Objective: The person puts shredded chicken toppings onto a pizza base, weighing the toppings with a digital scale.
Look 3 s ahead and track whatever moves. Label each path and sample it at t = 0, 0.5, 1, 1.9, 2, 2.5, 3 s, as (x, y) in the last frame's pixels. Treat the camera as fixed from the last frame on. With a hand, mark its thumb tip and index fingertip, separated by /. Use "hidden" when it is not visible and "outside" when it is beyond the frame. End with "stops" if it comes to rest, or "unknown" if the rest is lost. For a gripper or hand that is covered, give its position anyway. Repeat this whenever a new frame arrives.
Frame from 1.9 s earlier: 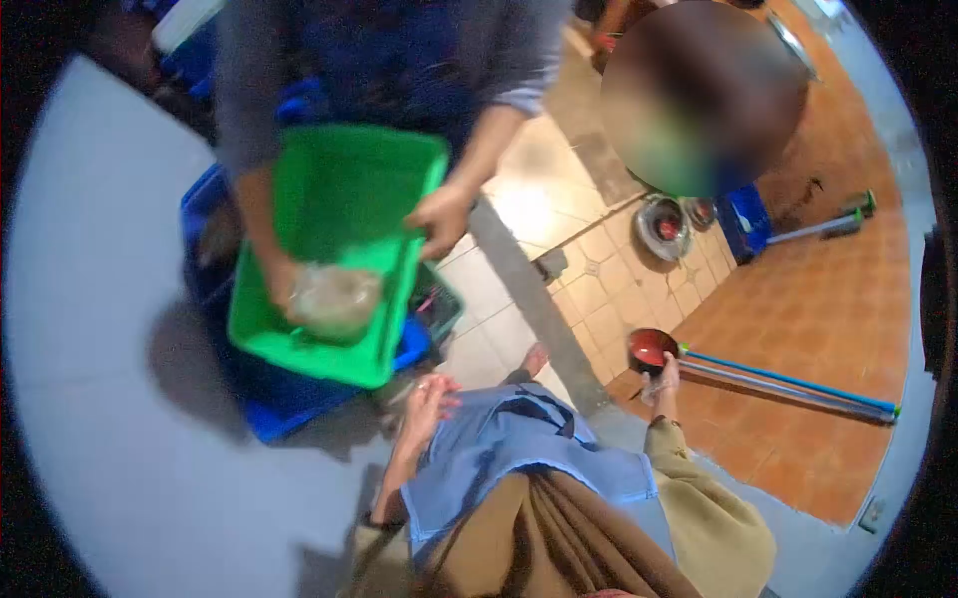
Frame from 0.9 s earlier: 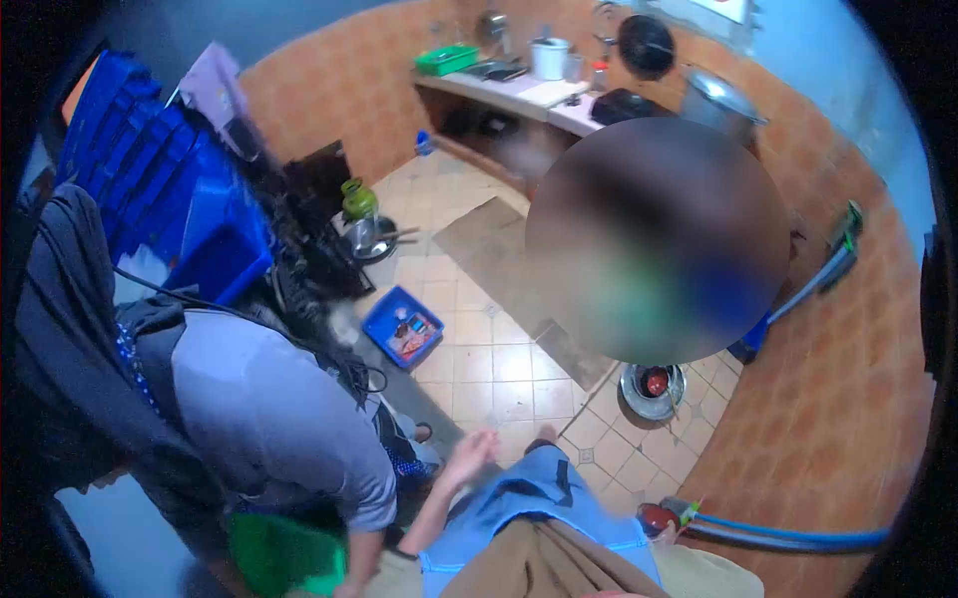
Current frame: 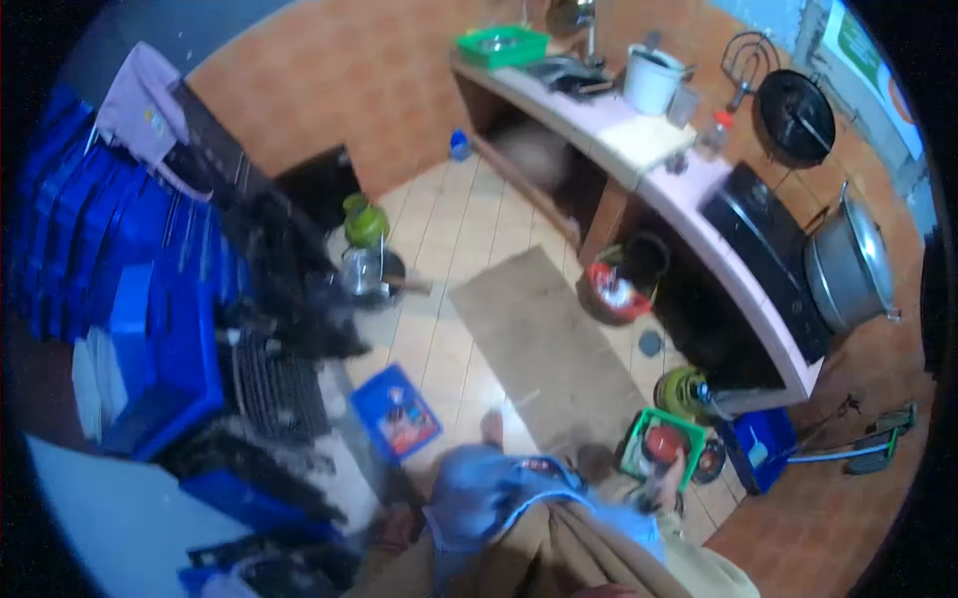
red and black bowl: (665, 446) (667, 329) (656, 238) (618, 227) (625, 214) (630, 139) (639, 129)
left hand: (405, 465)/(405, 471) (472, 237)/(471, 245) (474, 179)/(472, 187) (623, 198)/(623, 215) (624, 202)/(621, 219) (616, 127)/(617, 142) (626, 119)/(612, 123)
right hand: (681, 450)/(675, 446) (649, 309)/(642, 313) (659, 236)/(670, 236) (617, 240)/(621, 253) (633, 217)/(636, 233) (727, 210)/(729, 215) (880, 251)/(882, 249)

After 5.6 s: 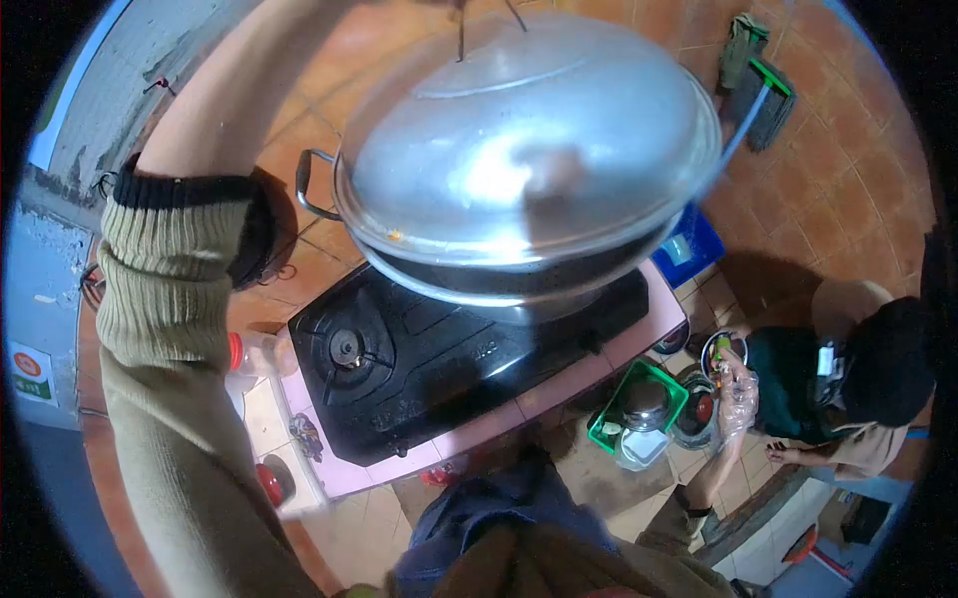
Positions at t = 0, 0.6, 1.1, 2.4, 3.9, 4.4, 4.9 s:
red and black bowl: (269, 483) (269, 483) (269, 483) (513, 537) (835, 566) hidden hidden
large metal pot lid: hidden (515, 154) (532, 123) (532, 123) hidden hidden hidden

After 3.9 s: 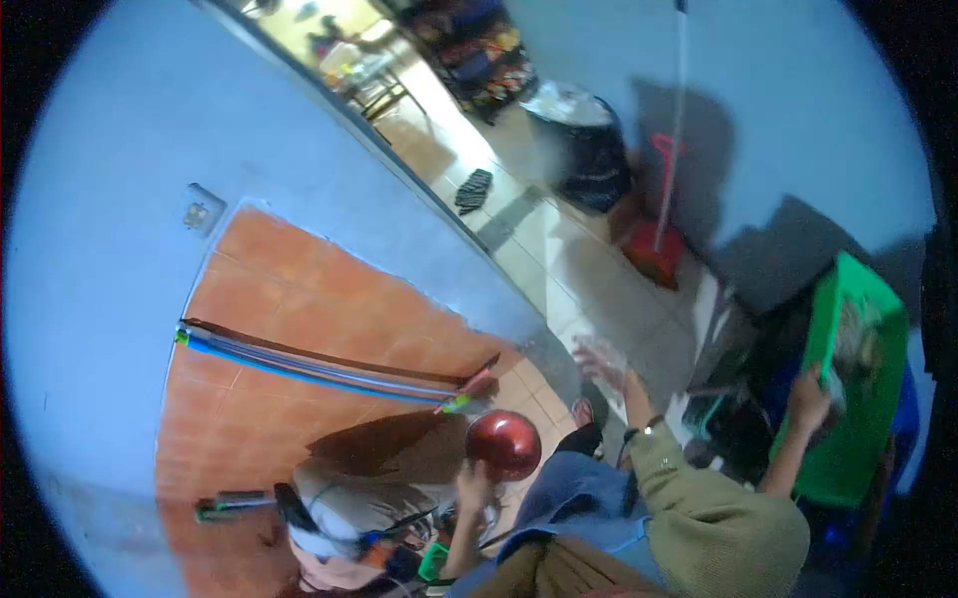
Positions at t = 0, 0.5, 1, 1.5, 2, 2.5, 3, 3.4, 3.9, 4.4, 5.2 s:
red and black bowl: (503, 446) (580, 247) (507, 95) (468, 103) (449, 92) (408, 88) (402, 74) (402, 56) (417, 41) (414, 39) (418, 22)
left hand: (484, 464)/(483, 457) (546, 240)/(548, 240) (513, 85)/(511, 83) (479, 69)/(482, 78) (449, 51)/(451, 59) (407, 39)/(407, 42) (387, 35)/(389, 38) (374, 28)/(377, 30) (381, 40)/(384, 40) (373, 37)/(376, 37) (393, 41)/(394, 44)
right hand: (584, 345)/(575, 341) (588, 220)/(585, 210) (514, 77)/(518, 82) (466, 86)/(472, 88) (447, 77)/(451, 81) (405, 75)/(410, 77) (396, 64)/(404, 65) (400, 48)/(403, 50) (414, 37)/(415, 40) (410, 35)/(412, 38) (416, 15)/(419, 18)

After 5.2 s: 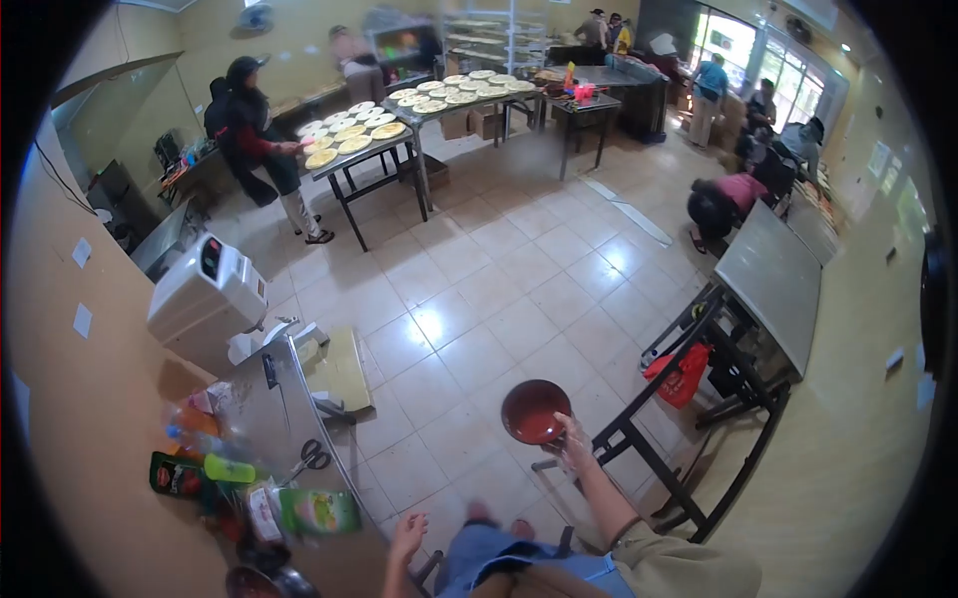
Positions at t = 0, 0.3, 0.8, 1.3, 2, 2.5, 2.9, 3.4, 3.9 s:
red and black bowl: (536, 413) (521, 336) (584, 316) (567, 183) (582, 189) (581, 117) (575, 90) (583, 84) (599, 89)
left hand: (422, 515)/(424, 515) (390, 484)/(390, 491) (464, 214)/(465, 219) (413, 266)/(413, 269) (488, 103)/(488, 106) (431, 80)/(425, 82) (506, 57)/(505, 58) (558, 73)/(561, 72) (560, 70)/(559, 71)
right hand: (559, 416)/(557, 414) (542, 338)/(538, 343) (599, 321)/(591, 329) (577, 185)/(574, 190) (586, 195)/(584, 204) (587, 123)/(587, 129) (582, 97)/(582, 100) (587, 90)/(588, 94) (605, 94)/(605, 98)

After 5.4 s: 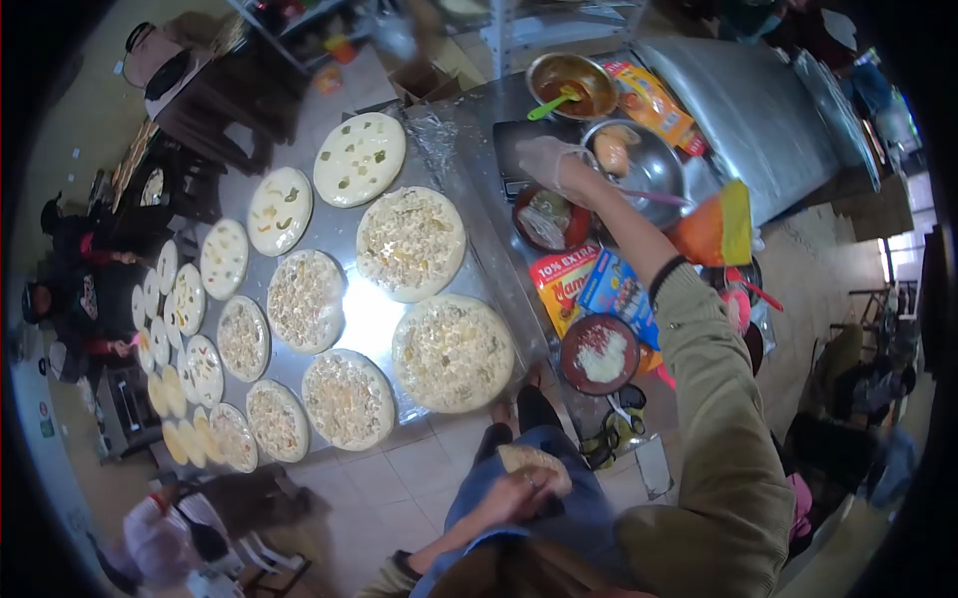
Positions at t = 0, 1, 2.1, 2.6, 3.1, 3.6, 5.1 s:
bag of shredded chicken: (536, 468) (529, 441) (522, 456) (521, 468) (525, 490) (574, 506) (825, 326)
black digital scale: (522, 155) (529, 174) (524, 173) (527, 164) (592, 138) (732, 418) (767, 179)
left hand: (549, 488)/(552, 474) (534, 460)/(531, 452) (524, 474)/(522, 465) (513, 488)/(511, 478) (514, 508)/(512, 500) (577, 515)/(574, 507) (844, 329)/(838, 324)
right hand: (524, 163)/(520, 150) (479, 122)/(503, 124) (506, 168)/(489, 141) (525, 152)/(525, 118) (668, 158)/(642, 148) (764, 446)/(745, 422) (783, 190)/(771, 193)

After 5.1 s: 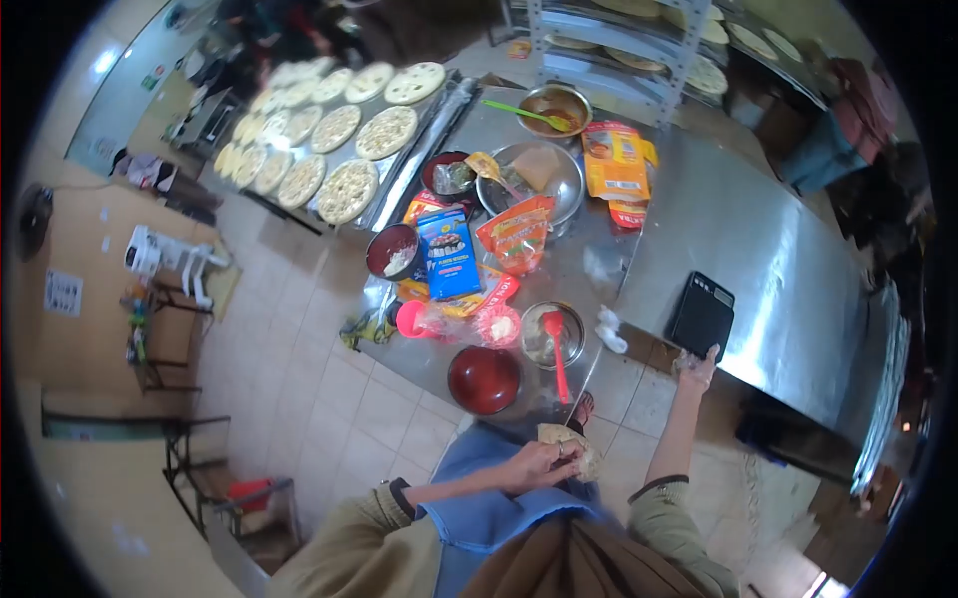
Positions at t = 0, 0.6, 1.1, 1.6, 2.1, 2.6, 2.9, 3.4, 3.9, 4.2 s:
bag of shredded chicken: (569, 448) (646, 437) (654, 434) (642, 423) (643, 418) (648, 422) (649, 426) (644, 429) stops
black digital scale: (700, 315) (705, 307) (704, 306) (702, 308) (728, 329) (735, 337) (730, 326) (713, 313) stops
left hand: (575, 469)/(578, 458) (637, 455)/(639, 446) (646, 451)/(646, 441) (647, 435)/(640, 429) (645, 431)/(641, 422) (638, 437)/(636, 432) (637, 440)/(636, 435) (633, 443)/(632, 439) (634, 447)/(630, 445) (636, 450)/(632, 446)
right hand: (715, 345)/(705, 344) (721, 362)/(726, 348) (722, 310)/(711, 286) (697, 340)/(674, 307) (732, 303)/(745, 288) (739, 387)/(756, 342) (726, 358)/(755, 329) (727, 367)/(734, 347) (722, 367)/(726, 342) (721, 367)/(725, 343)

